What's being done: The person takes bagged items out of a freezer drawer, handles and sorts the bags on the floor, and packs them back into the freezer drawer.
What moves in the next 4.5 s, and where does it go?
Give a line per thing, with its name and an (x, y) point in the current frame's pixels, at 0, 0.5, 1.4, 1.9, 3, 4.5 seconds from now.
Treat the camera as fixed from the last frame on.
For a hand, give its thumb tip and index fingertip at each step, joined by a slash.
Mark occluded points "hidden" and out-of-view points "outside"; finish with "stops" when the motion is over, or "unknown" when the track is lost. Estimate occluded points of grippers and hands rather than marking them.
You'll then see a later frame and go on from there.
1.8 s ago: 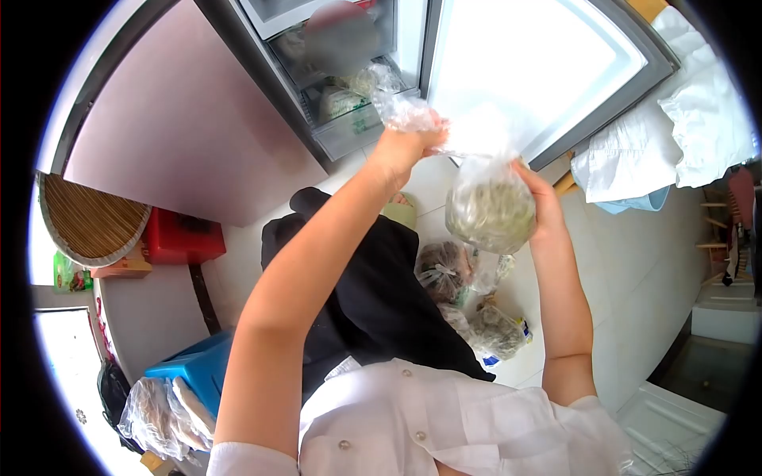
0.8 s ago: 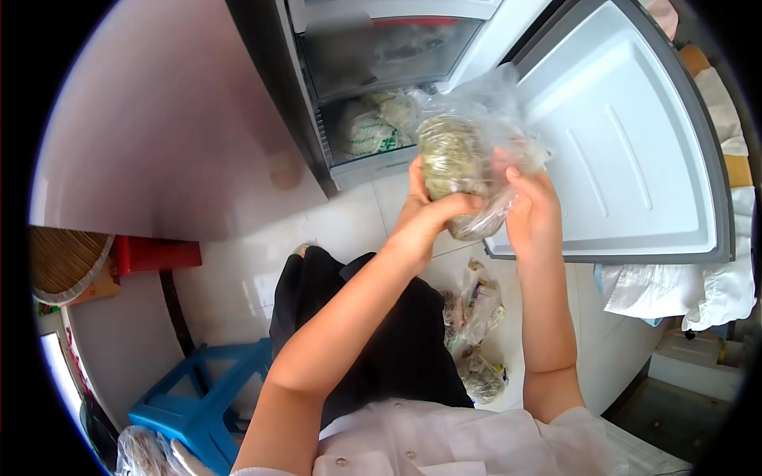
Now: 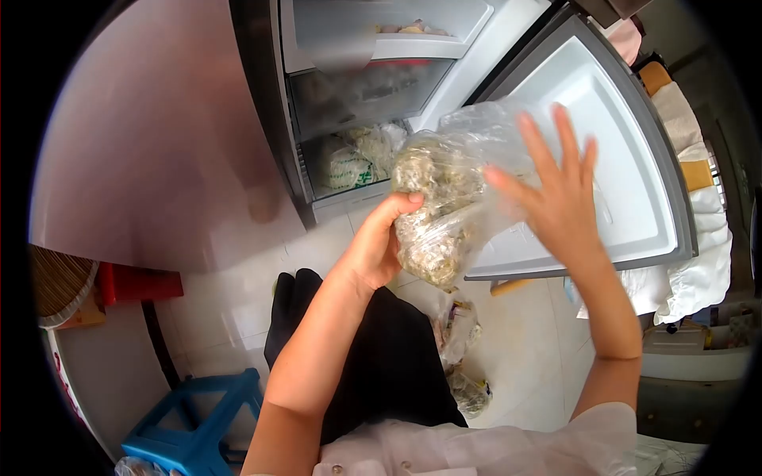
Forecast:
clear wrapped bag of chopped pale green vegetables: (438, 208) (464, 230) (491, 233) (457, 252) (369, 184) (361, 160)
left hand: (417, 194)/(441, 195) (447, 229)/(459, 214) (433, 219)/(457, 228) (412, 245)/(445, 229) (360, 181)/(343, 199) (366, 179)/(340, 189)
right hand: (524, 181)/(500, 150) (523, 217)/(519, 175) (541, 205)/(545, 187) (478, 210)/(464, 199) (394, 187)/(385, 187) (365, 138)/(362, 148)

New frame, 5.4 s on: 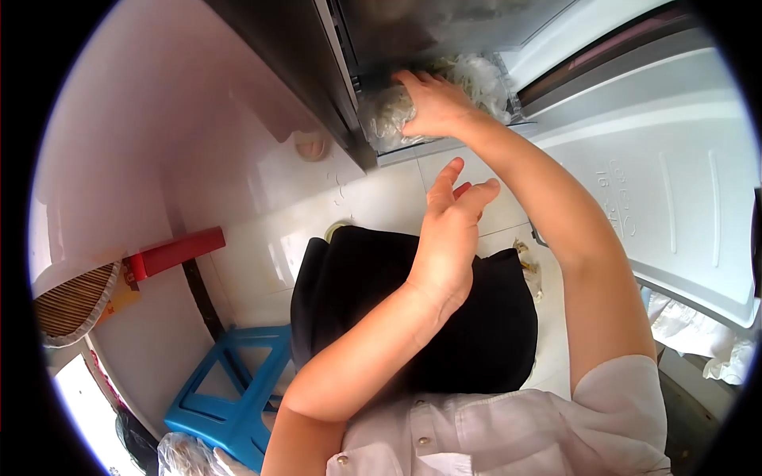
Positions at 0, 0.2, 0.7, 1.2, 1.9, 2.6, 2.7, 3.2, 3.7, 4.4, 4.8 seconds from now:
clear wrapped bag of chopped pale green vegetables: (402, 113) (404, 105) (399, 109) (399, 110) (407, 104) (403, 106) (395, 105) (413, 100) (472, 74) (601, 151) (562, 127)
left hand: (491, 181)/(459, 169) (487, 191)/(459, 174) (483, 188)/(459, 174) (487, 190)/(462, 176) (477, 186)/(454, 170) (495, 194)/(477, 175) (495, 190)/(480, 169) (473, 182)/(462, 163) (442, 200)/(429, 168) (372, 181)/(371, 175) (388, 188)/(389, 176)
right hand: (406, 120)/(404, 77) (420, 114)/(425, 78) (412, 107)/(408, 71) (415, 115)/(413, 77) (421, 113)/(425, 75) (408, 116)/(412, 83) (402, 106)/(400, 82) (409, 89)/(426, 84) (495, 91)/(499, 58) (606, 180)/(618, 175) (583, 144)/(587, 135)

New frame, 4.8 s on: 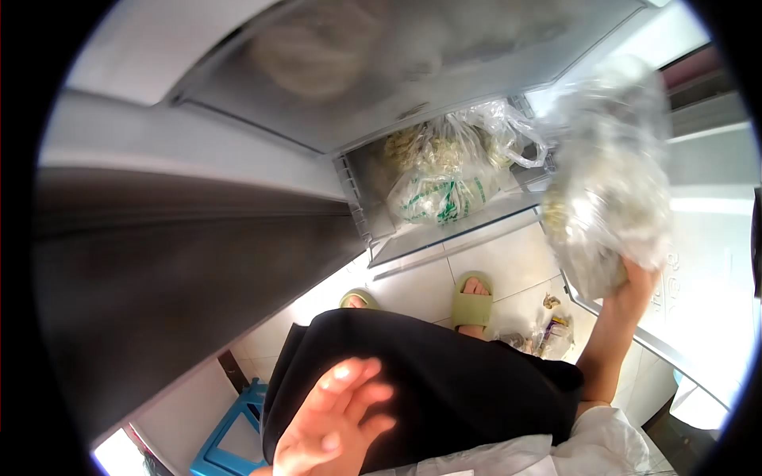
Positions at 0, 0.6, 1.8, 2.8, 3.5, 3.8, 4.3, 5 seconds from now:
clear wrapped bag of chopped pale green vegetables: (605, 208) (426, 391) (441, 364) (434, 225) (422, 152) (401, 155) (391, 140) (364, 140)
translucent handled bag of frozen vegetable lumps: (482, 137) (482, 137) (488, 148) (505, 179) (496, 187) (489, 190) stops
left hand: (329, 442)/(357, 356) (438, 414)/(430, 340) (434, 376)/(439, 319) (401, 212)/(433, 199) (401, 153)/(374, 167) (435, 169)/(352, 175) (406, 147)/(372, 139) (425, 129)/(419, 122)
right hand: (633, 242)/(635, 213) (480, 343)/(464, 317) (484, 148)/(482, 123) (503, 205)/(492, 176) (502, 214)/(493, 189) stops

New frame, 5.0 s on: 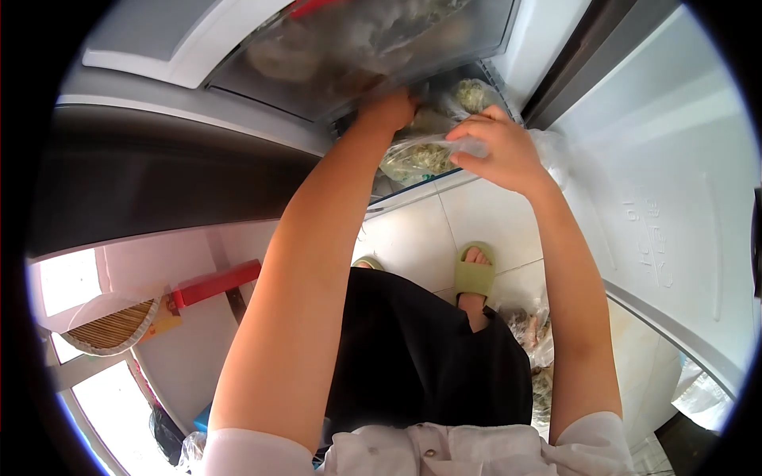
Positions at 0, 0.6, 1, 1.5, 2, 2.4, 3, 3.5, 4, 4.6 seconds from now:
clear wrapped bag of chopped pale green vegetables: (357, 115) (357, 116) (371, 123) stops
translucent handled bag of frozen vegetable lumps: (438, 143) (442, 141) (454, 130) (417, 142) (453, 137) (404, 131) (418, 102) (425, 109) (448, 122) (445, 133)
left hand: (408, 102)/(406, 97) (412, 88)/(397, 78) (438, 161)/(427, 139) (392, 159)/(387, 127) (429, 178)/(441, 130) (417, 142)/(417, 124) (343, 152)/(343, 144) (389, 121)/(376, 110) (419, 155)/(393, 136) (416, 150)/(393, 136)
right hand: (459, 157)/(457, 142) (463, 158)/(458, 136) (481, 142)/(479, 122) (427, 141)/(429, 110) (441, 169)/(438, 160) (438, 107)/(441, 93) (449, 191)/(450, 162) (546, 424)/(558, 426) (551, 410)/(552, 411) (548, 410)/(564, 408)

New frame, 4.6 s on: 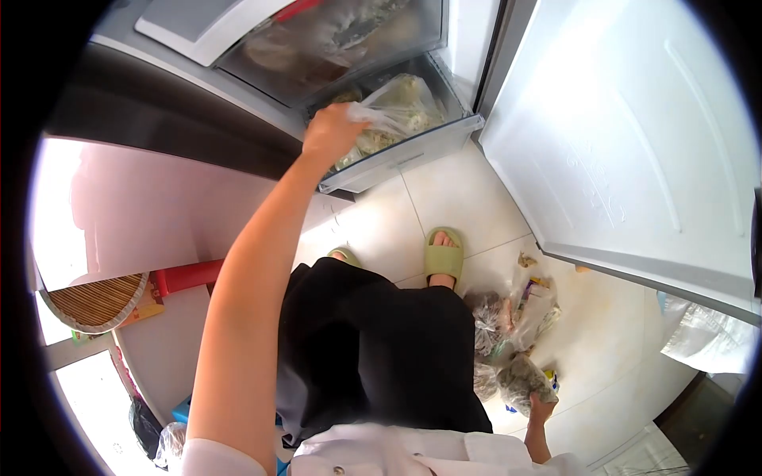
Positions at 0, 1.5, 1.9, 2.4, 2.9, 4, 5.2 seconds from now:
translucent handled bag of frozen vegetable lumps: (396, 111) (323, 132) (223, 251) (210, 268) (221, 242) (345, 116) (361, 107)
knotted clear bag of green beans: (525, 382) (514, 185) (459, 121) (408, 97) (407, 93) hidden hidden
left hand: (372, 125)/(355, 117) (292, 120)/(290, 96) (195, 239)/(180, 238) (167, 302)/(152, 291) (173, 274)/(161, 269) (310, 62)/(306, 55) (353, 127)/(326, 100)
right hand: (533, 395)/(550, 392) (568, 205)/(545, 195) (486, 105)/(497, 111) (404, 72)/(466, 77) (397, 86)/(440, 63) (418, 122)/(414, 83) (386, 123)/(395, 83)

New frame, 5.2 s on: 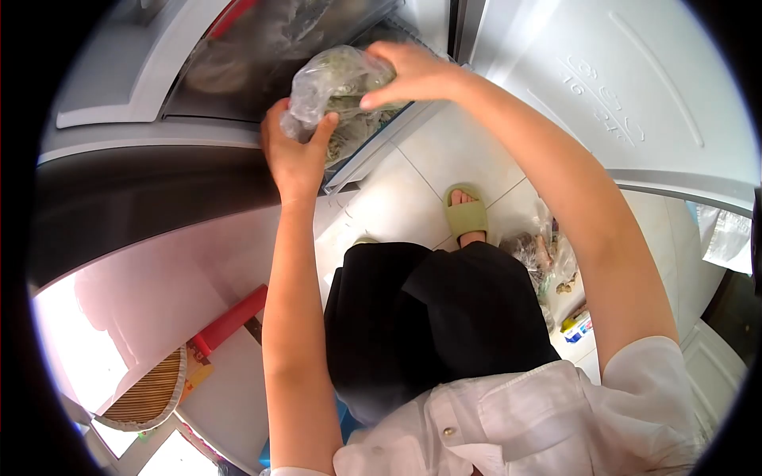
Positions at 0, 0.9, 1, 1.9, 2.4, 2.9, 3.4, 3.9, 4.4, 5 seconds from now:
translucent handled bag of frozen vegetable lumps: (339, 95) (332, 95) (324, 97) (321, 99) (333, 74) (362, 98) (359, 106) (357, 96) (364, 110) (349, 108)
left hand: (340, 118)/(298, 101) (322, 131)/(312, 118) (311, 125)/(295, 114) (328, 128)/(308, 106) (362, 121)/(321, 99) (336, 103)/(310, 97) (324, 99)/(307, 105) (332, 109)/(324, 102) (360, 143)/(336, 119) (338, 128)/(317, 105)
right hand: (373, 102)/(365, 58) (349, 93)/(327, 55) (355, 92)/(331, 49) (340, 139)/(311, 94) (347, 89)/(352, 62) (370, 92)/(358, 59) (365, 101)/(361, 61) (380, 91)/(373, 41) (392, 105)/(412, 81) (370, 88)/(368, 60)

